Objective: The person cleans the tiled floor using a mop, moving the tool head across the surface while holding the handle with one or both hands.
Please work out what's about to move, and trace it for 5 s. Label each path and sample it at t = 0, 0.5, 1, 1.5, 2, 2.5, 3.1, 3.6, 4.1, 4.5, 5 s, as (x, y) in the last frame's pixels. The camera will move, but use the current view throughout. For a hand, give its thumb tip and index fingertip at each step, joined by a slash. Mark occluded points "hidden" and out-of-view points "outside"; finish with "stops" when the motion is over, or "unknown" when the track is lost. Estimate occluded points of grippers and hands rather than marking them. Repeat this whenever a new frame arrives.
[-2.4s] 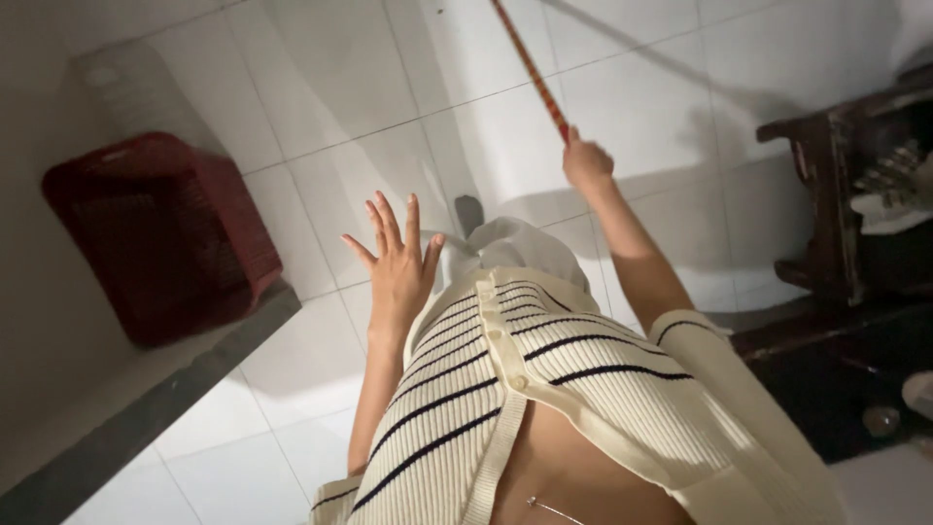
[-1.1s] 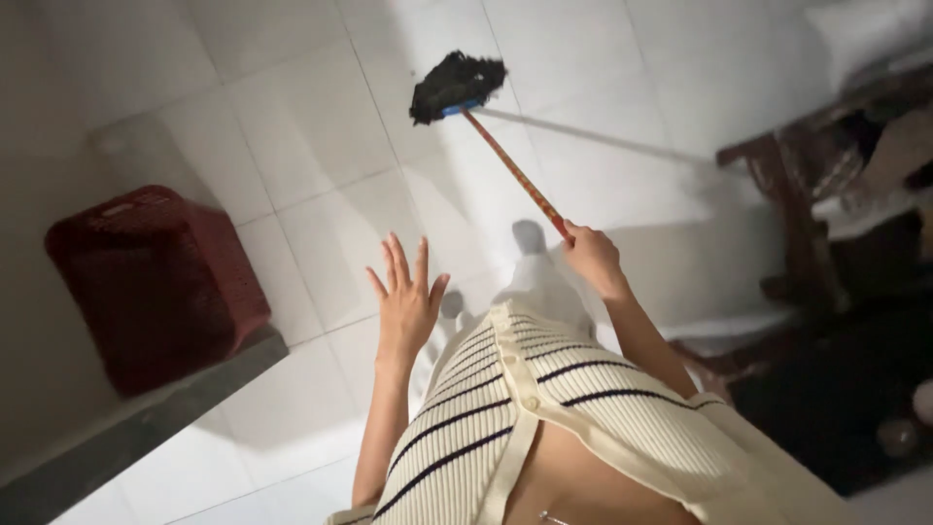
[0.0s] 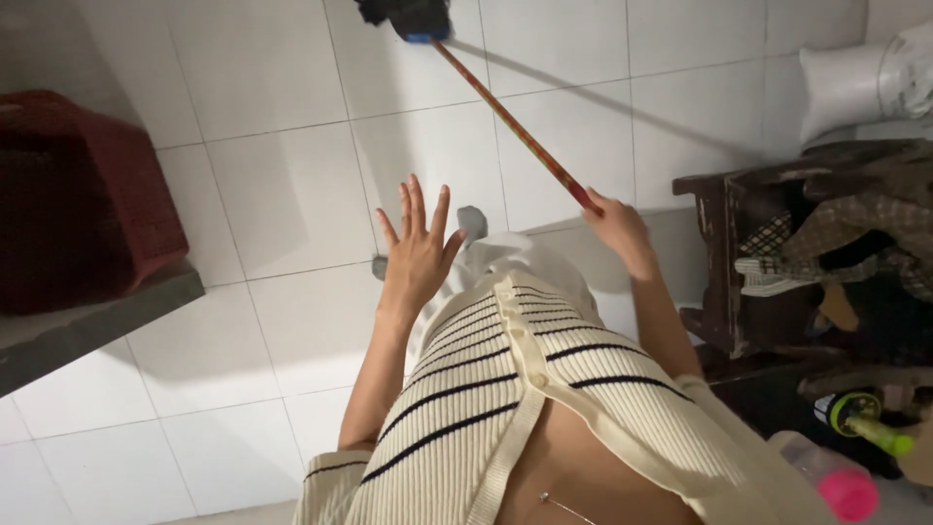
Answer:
mop with red patterned handle and black head: (496, 106) (515, 160) (515, 155) (491, 116) (447, 60) (413, 131) (435, 154) (418, 84) (448, 131) (459, 143) (458, 130)
left hand: (466, 232)/(444, 186) (463, 235)/(441, 188) (444, 251)/(417, 211) (446, 251)/(417, 208) (449, 246)/(419, 203) (473, 238)/(448, 188) (432, 235)/(421, 202) (455, 194)/(435, 156) (437, 217)/(438, 184) (466, 229)/(480, 204) (475, 233)/(483, 188)
right hand: (585, 210)/(588, 188) (605, 275)/(610, 249) (598, 261)/(601, 234) (565, 212)/(566, 184) (478, 166)/(476, 169) (421, 247)/(412, 226) (424, 270)/(425, 270) (406, 174)/(401, 169) (405, 216)/(407, 205) (427, 219)/(435, 218) (442, 241)/(433, 219)

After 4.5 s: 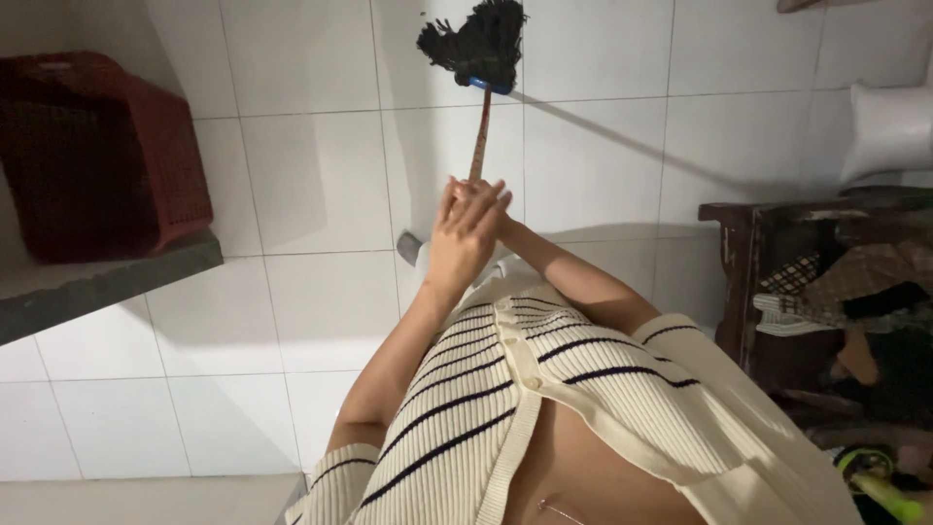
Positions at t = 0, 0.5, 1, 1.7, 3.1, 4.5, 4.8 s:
mop with red patterned handle and black head: (483, 131) (488, 117) (493, 61) (500, 80) (517, 79) (535, 99) (525, 67)
left hand: (488, 217)/(506, 193) (495, 223)/(510, 178) (486, 159)/(488, 112) (503, 179)/(506, 139) (559, 207)/(554, 209) (564, 227)/(548, 236) (530, 177)/(515, 192)
right hand: (442, 204)/(450, 204) (458, 227)/(451, 205) (460, 147)/(460, 128) (456, 181)/(462, 159) (501, 179)/(505, 183) (508, 192)/(509, 187) (489, 155)/(486, 153)

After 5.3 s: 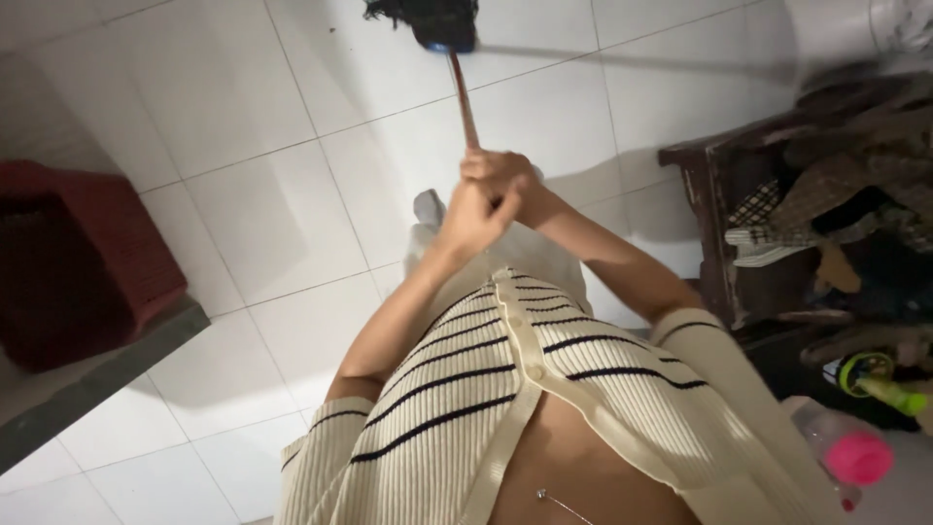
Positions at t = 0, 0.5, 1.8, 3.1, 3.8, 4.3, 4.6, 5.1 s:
mop with red patterned handle and black head: (464, 102) (444, 100) (497, 95) (492, 61) (500, 43) (489, 102) (491, 108) (472, 43)
left hand: (514, 191)/(507, 208) (521, 225)/(505, 236) (526, 337)/(487, 332) (567, 162)/(557, 178) (566, 143)/(553, 163) (587, 207)/(571, 227) (592, 250)/(576, 263) (525, 135)/(515, 153)
right hand: (471, 186)/(466, 172) (464, 205)/(466, 203) (486, 132)/(491, 132) (506, 108)/(507, 93) (516, 87)/(512, 76) (512, 146)/(514, 156) (511, 163)/(510, 166) (492, 97)/(501, 89)

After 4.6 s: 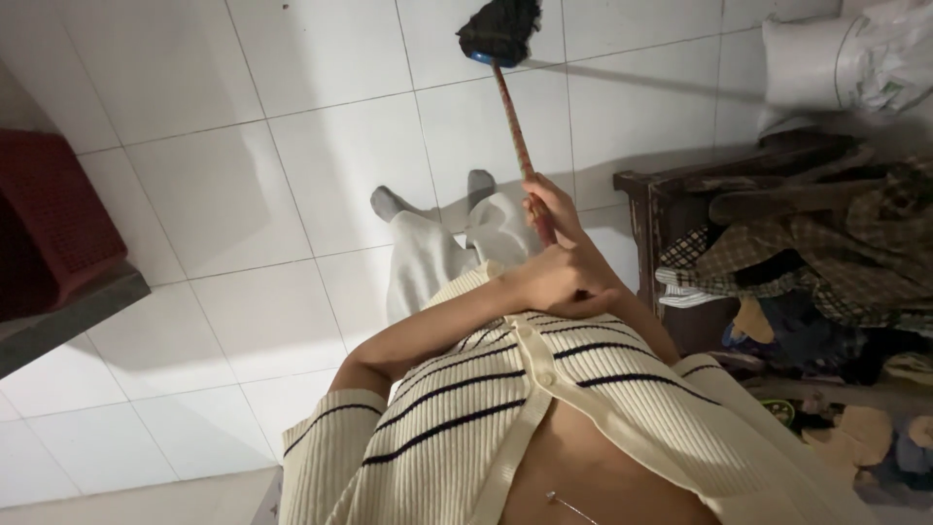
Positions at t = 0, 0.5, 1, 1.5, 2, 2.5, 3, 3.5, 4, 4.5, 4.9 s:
mop with red patterned handle and black head: (516, 131) (503, 61) (502, 87) (513, 51) (511, 39) (511, 38) (523, 53) (564, 91) (577, 114) (563, 69) (560, 74)
left hand: (611, 297)/(591, 304) (548, 163)/(535, 178) (556, 224)/(550, 230) (578, 162)/(558, 179) (565, 139)/(549, 153) (550, 116)/(537, 130) (533, 149)/(521, 163) (606, 217)/(603, 223) (590, 272)/(593, 273) (572, 178)/(562, 181) (632, 189)/(612, 199)
right hand: (527, 182)/(524, 184) (514, 113)/(524, 106) (484, 183)/(511, 191) (500, 129)/(521, 145) (497, 122)/(504, 128) (482, 119)/(493, 126) (477, 134)/(497, 136) (537, 178)/(553, 191) (551, 236)/(557, 234) (508, 147)/(518, 146) (552, 153)/(548, 153)

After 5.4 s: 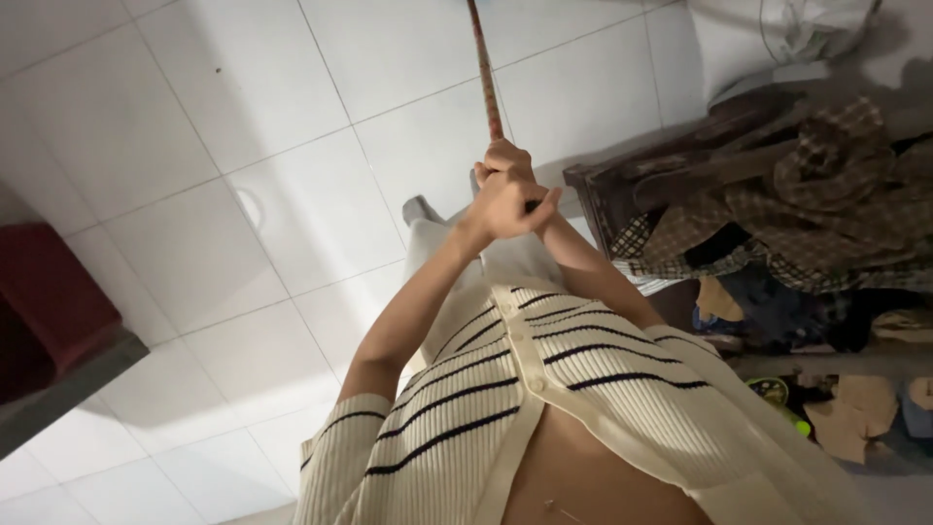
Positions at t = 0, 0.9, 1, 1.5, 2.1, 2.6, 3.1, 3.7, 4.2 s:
mop with red patterned handle and black head: (485, 70) (492, 72) (492, 66) (488, 68) (486, 72) (497, 47) (509, 91) (520, 110) (527, 93)
left hand: (554, 197)/(540, 214) (561, 195)/(543, 209) (560, 195)/(541, 214) (580, 197)/(561, 206) (578, 210)/(569, 214) (543, 154)/(526, 163) (542, 242)/(534, 253) (540, 238)/(534, 251) (536, 218)/(529, 227)
right hand: (482, 160)/(503, 168) (486, 162)/(511, 168) (485, 161)/(510, 167) (497, 155)/(521, 166) (499, 161)/(522, 179) (494, 145)/(491, 155) (501, 224)/(502, 217) (494, 220)/(498, 226) (489, 198)/(505, 200)

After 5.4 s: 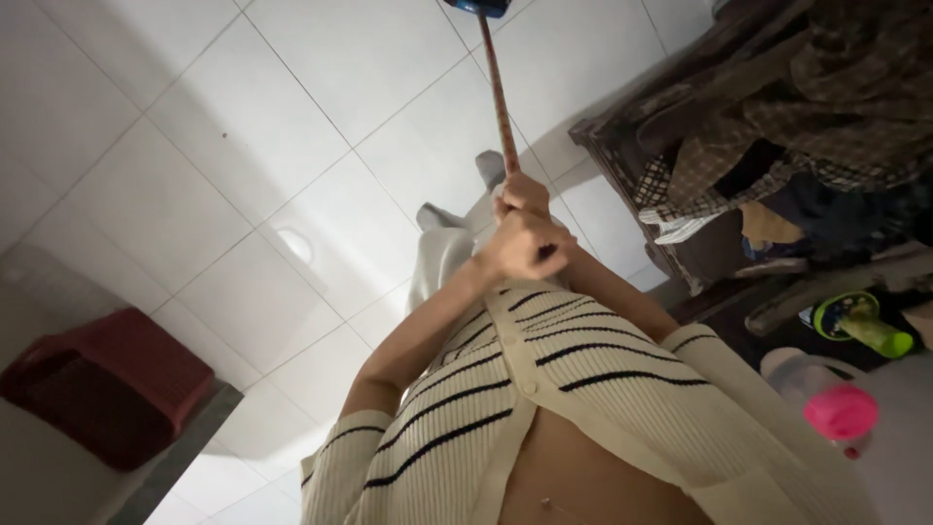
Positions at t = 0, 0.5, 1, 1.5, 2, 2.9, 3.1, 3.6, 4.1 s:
mop with red patterned handle and black head: (497, 90) (509, 88) (509, 82) (515, 73) (515, 68) (452, 52) (451, 89) (460, 88) (445, 30)
left hand: (561, 248)/(564, 247) (570, 227)/(570, 235) (541, 213)/(538, 220) (557, 205)/(559, 204) (546, 202)/(550, 202) (430, 168)/(447, 199) (517, 227)/(517, 238) (547, 232)/(543, 235) (515, 150)/(519, 147)
right hand: (497, 204)/(510, 208) (510, 195)/(517, 202) (491, 185)/(496, 187) (506, 156)/(509, 167) (498, 176)/(511, 185) (426, 181)/(445, 175) (493, 209)/(485, 213) (504, 212)/(504, 207) (487, 153)/(469, 141)

